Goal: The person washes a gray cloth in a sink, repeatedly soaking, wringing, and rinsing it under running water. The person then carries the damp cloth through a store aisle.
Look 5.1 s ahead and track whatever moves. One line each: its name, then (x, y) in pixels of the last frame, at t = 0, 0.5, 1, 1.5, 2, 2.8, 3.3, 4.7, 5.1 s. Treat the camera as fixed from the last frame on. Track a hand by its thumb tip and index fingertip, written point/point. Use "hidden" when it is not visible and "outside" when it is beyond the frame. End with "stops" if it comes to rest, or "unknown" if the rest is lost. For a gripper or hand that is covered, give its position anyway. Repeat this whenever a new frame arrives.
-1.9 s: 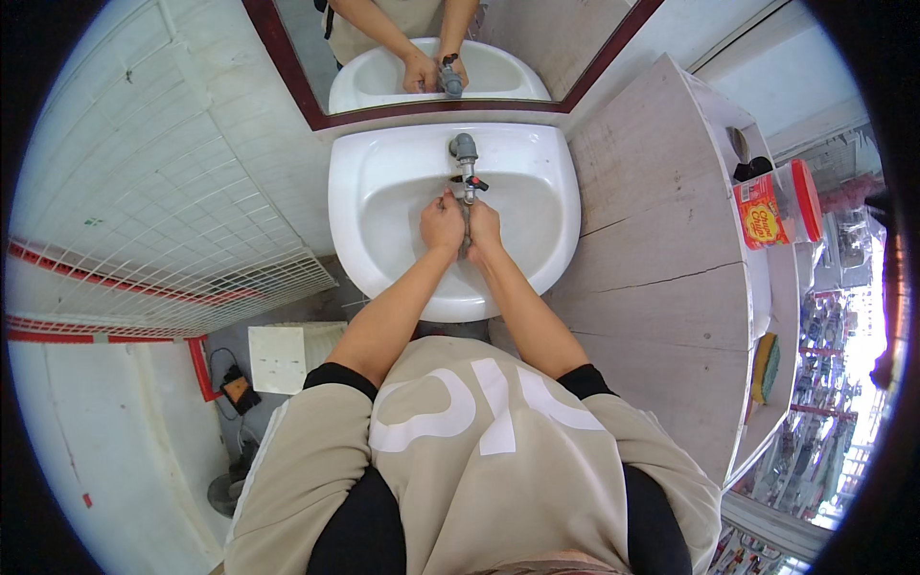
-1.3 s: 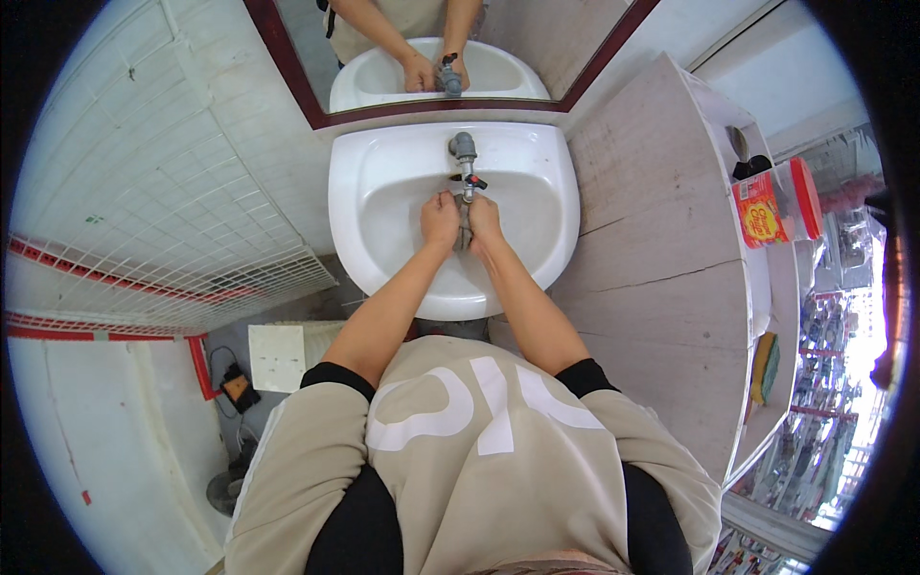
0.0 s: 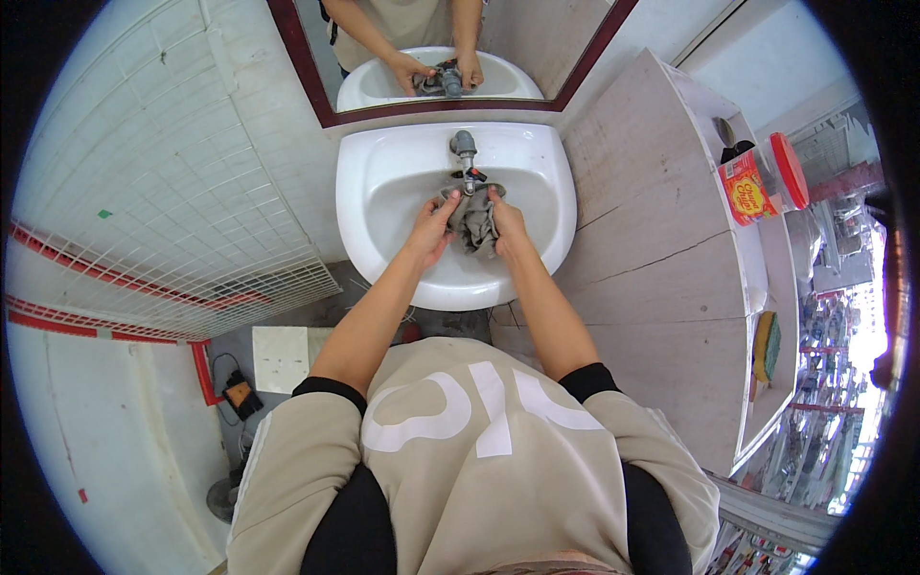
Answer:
gray cloth: (474, 223) (467, 219) (465, 210) (466, 214) (463, 219) (462, 222) (461, 227) (488, 177) (484, 179)
left hand: (453, 194)/(450, 197) (446, 205)/(457, 196) (440, 186)/(455, 193) (453, 184)/(455, 196) (447, 187)/(455, 200) (450, 192)/(451, 205) (451, 196)/(457, 203) (428, 105)/(428, 98) (422, 162)/(425, 155)
right hand: (489, 189)/(479, 201) (482, 197)/(480, 183) (478, 188)/(470, 187) (473, 190)/(459, 186) (471, 192)/(459, 194) (466, 196)/(455, 205) (473, 193)/(460, 203) (591, 117)/(590, 107) (583, 171)/(579, 155)

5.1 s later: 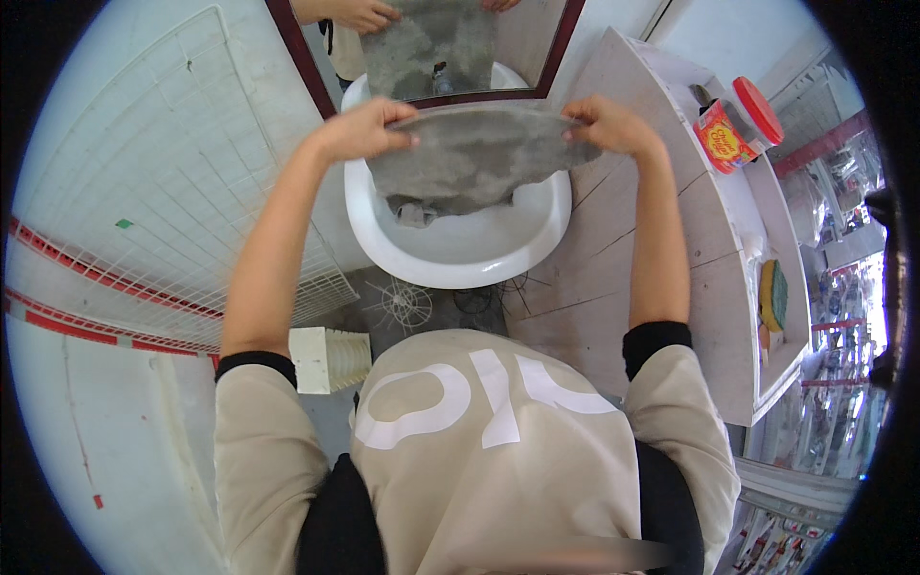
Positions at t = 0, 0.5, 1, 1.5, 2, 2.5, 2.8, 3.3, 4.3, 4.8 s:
gray cloth: (474, 158) (467, 209) (467, 205) (468, 209) (468, 218) (466, 210) (466, 209) (466, 198) (463, 196) (470, 206)
left hand: (417, 146)/(420, 142) (427, 202)/(425, 191) (416, 224)/(417, 220) (426, 223)/(426, 209) (410, 217)/(414, 212) (424, 230)/(425, 217) (419, 213)/(423, 206) (432, 221)/(438, 206) (433, 201)/(428, 197) (439, 228)/(444, 201)
right hand: (565, 143)/(560, 130) (511, 190)/(514, 176) (529, 210)/(520, 205) (515, 212)/(512, 192) (517, 216)/(525, 206) (499, 220)/(501, 207) (499, 217)/(507, 205) (499, 211)/(495, 196) (508, 203)/(508, 194) (506, 209)/(494, 188)

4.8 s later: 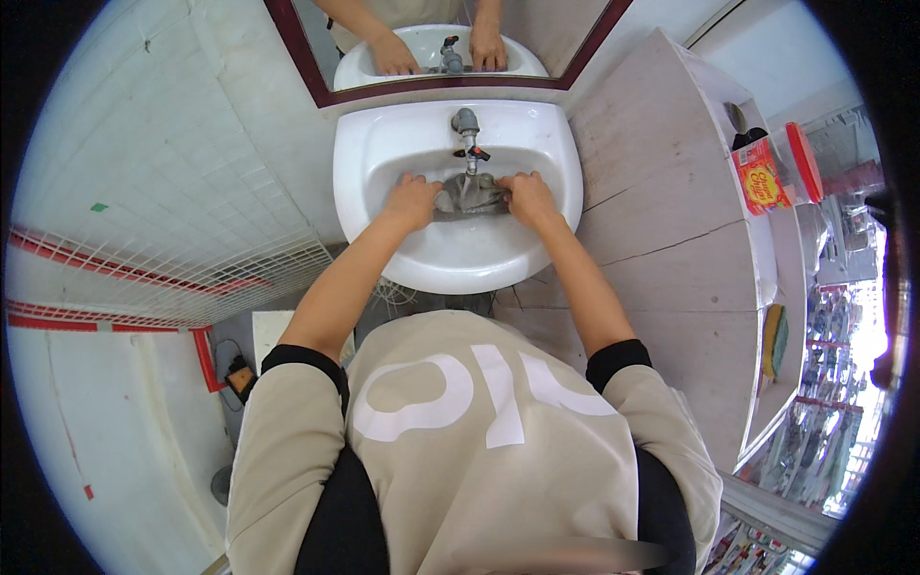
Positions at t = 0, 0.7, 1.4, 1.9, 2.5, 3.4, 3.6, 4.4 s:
gray cloth: (470, 196) (489, 184) (497, 188) (479, 197) (464, 203) (454, 202) stops
left hand: (435, 217)/(443, 188) (455, 193)/(464, 176) (473, 172)/(478, 167) (453, 170)/(463, 172) (428, 169)/(424, 172) (411, 209)/(407, 191) (405, 205)/(404, 175) (425, 218)/(414, 190)
right hand: (509, 202)/(498, 179) (531, 185)/(526, 171) (525, 201)/(525, 188) (504, 213)/(501, 199) (496, 203)/(501, 175) (476, 181)/(485, 179) (467, 185)/(476, 183) (472, 165)/(458, 177)

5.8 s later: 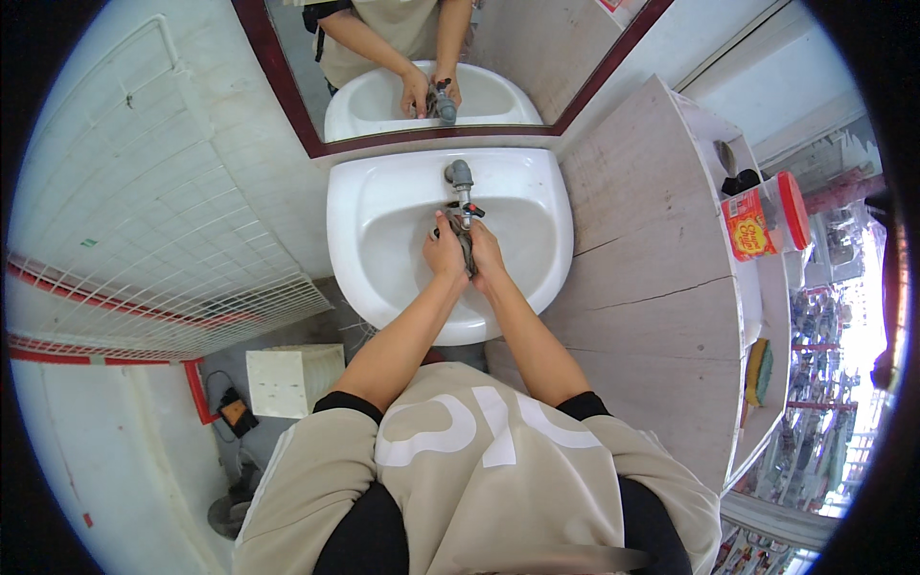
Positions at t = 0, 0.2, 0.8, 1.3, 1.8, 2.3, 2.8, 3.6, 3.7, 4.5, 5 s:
left hand: (437, 215)/(454, 223) (443, 214)/(456, 222) (448, 222)/(457, 233) (437, 215)/(471, 232) (436, 219)/(462, 227) (428, 215)/(453, 219) (446, 218)/(450, 231) (433, 209)/(446, 222) (430, 206)/(441, 220) (435, 212)/(448, 226) (441, 213)/(442, 229)
right hand: (469, 221)/(455, 218) (471, 219)/(459, 222) (464, 224)/(455, 235) (494, 207)/(477, 211) (462, 229)/(455, 226) (465, 222)/(452, 216) (463, 214)/(455, 224) (472, 214)/(457, 220) (475, 217)/(462, 221) (462, 222)/(450, 216) (471, 214)/(454, 219)

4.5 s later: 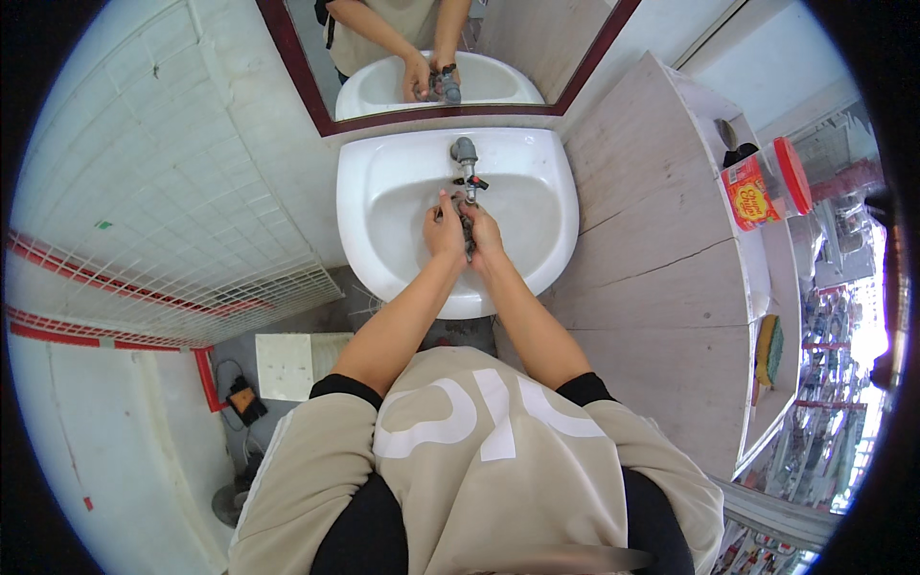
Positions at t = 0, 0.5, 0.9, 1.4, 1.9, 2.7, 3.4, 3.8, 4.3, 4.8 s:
gray cloth: (464, 229) (467, 219) (458, 223) (451, 225) (481, 219) (463, 209) (463, 230) (472, 242) (465, 224) (466, 224)
left hand: (442, 191)/(455, 206) (448, 194)/(450, 210) (440, 202)/(449, 211) (429, 202)/(440, 204) (451, 190)/(480, 189) (450, 190)/(460, 206) (443, 201)/(452, 212) (436, 199)/(439, 211) (435, 222)/(426, 201) (417, 212)/(415, 204)
right hand: (469, 201)/(457, 196) (478, 194)/(461, 199) (464, 195)/(456, 205) (464, 191)/(453, 199) (505, 197)/(493, 185) (468, 196)/(458, 201) (469, 201)/(459, 210) (499, 211)/(490, 212) (495, 219)/(496, 196) (516, 215)/(522, 204)

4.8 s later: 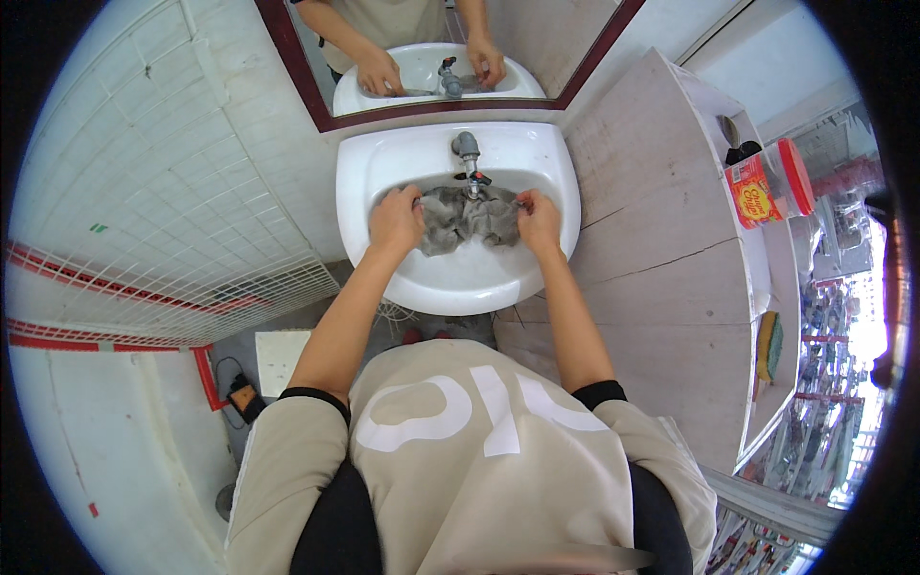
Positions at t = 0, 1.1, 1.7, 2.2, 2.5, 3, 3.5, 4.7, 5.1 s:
gray cloth: (467, 218) (487, 223) (480, 218) (478, 218) (488, 204) (481, 178) (478, 223) (475, 221) (489, 224)
left hand: (417, 207)/(416, 200) (462, 225)/(442, 205) (414, 220)/(416, 197) (415, 208)/(419, 203) (419, 177)/(420, 167) (420, 144)/(424, 120) (438, 249)/(450, 201) (421, 237)/(444, 208) (460, 244)/(455, 204)
right hand: (517, 209)/(523, 198) (502, 214)/(503, 209) (539, 186)/(531, 191) (493, 237)/(497, 222) (530, 182)/(529, 179) (562, 151)/(558, 150) (515, 212)/(513, 189) (502, 231)/(501, 206) (517, 192)/(513, 187)

